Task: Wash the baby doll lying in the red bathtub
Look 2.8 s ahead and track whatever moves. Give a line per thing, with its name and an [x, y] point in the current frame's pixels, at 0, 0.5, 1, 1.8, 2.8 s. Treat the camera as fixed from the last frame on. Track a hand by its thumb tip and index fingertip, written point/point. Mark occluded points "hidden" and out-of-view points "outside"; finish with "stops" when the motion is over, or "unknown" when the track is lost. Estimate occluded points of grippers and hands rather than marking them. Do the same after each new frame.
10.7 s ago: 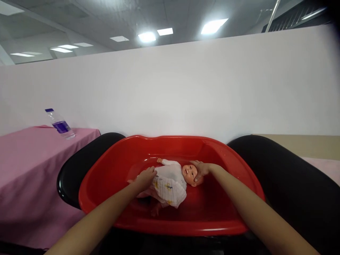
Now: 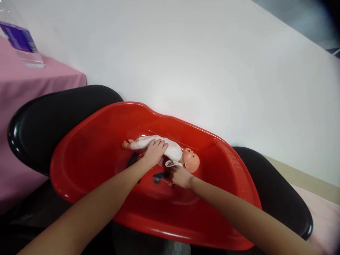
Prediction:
white patterned washcloth: [172, 165] hidden hidden [179, 161] [166, 161]
right hand: [171, 179]/[171, 178] [160, 162]/[155, 160] unknown

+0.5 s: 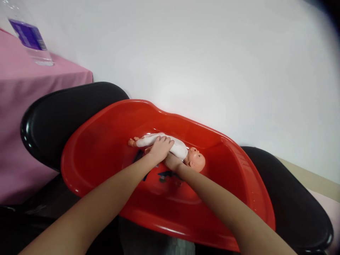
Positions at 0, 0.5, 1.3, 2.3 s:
white patterned washcloth: hidden hidden [184, 160] [171, 160]

